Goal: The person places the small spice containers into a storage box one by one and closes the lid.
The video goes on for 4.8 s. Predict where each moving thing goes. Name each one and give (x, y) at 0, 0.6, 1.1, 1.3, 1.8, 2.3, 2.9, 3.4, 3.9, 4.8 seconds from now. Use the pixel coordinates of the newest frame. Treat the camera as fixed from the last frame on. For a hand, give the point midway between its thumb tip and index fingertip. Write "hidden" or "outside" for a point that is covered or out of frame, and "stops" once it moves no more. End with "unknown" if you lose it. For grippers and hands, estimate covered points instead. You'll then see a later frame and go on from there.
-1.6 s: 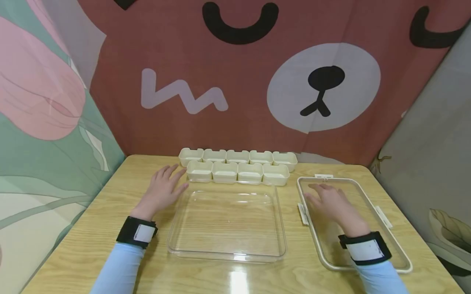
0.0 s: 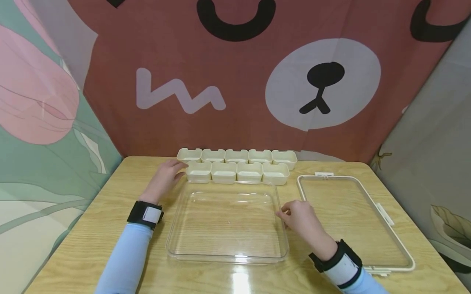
small cream spice container: (199, 172) (199, 172) (199, 172) (199, 172) (198, 171) (189, 167) (192, 170) (198, 178) (204, 187) (204, 192)
left hand: (188, 171) (192, 176) (193, 176) (193, 176) (192, 174) (184, 172) (186, 178) (190, 186) (197, 195) (197, 199)

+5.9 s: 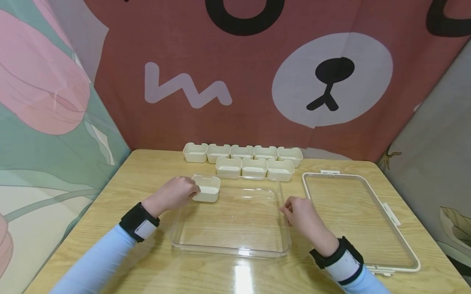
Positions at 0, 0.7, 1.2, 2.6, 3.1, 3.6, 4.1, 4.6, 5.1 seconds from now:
left hand: (195, 195) (194, 193) (195, 193) (195, 193) (195, 193) (197, 194) (209, 178) (218, 169) (223, 169)

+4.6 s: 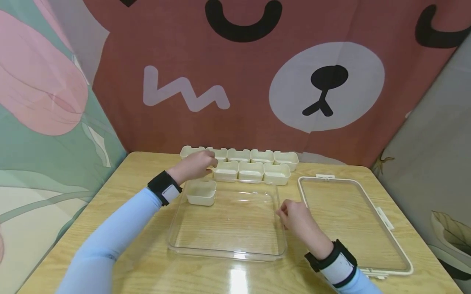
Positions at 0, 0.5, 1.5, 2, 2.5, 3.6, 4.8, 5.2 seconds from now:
small cream spice container: (226, 171) (227, 171) (227, 171) (227, 171) (227, 168) (231, 168) (234, 184) (235, 188)
left hand: (215, 171) (220, 172) (217, 171) (217, 170) (218, 167) (219, 171) (222, 186) (224, 190)

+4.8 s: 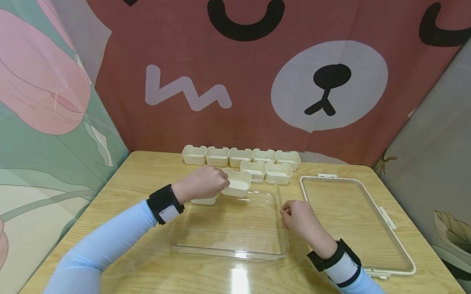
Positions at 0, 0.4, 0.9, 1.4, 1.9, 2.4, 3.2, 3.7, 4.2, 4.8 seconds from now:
small cream spice container: (236, 184) (237, 188) (237, 192) (235, 193) (235, 193) stops

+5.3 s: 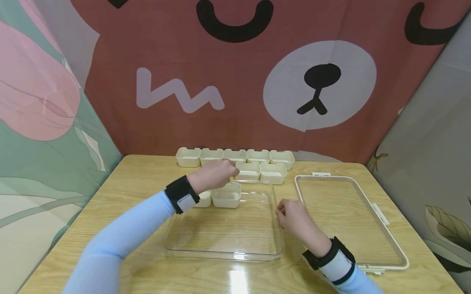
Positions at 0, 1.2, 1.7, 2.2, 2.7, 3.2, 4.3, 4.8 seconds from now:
left hand: (232, 178) (237, 167) (240, 171) (239, 173) (238, 170) (239, 171) (241, 170) (242, 167)

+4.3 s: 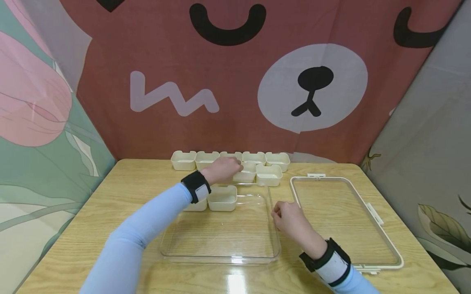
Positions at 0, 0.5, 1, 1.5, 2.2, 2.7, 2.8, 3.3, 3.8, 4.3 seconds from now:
small cream spice container: (244, 172) (244, 168) (250, 171) (255, 176) (258, 185) (256, 190) (256, 191) (255, 194) stops
left hand: (237, 172) (237, 169) (239, 172) (243, 178) (245, 188) (242, 193) (242, 194) (244, 196) stops

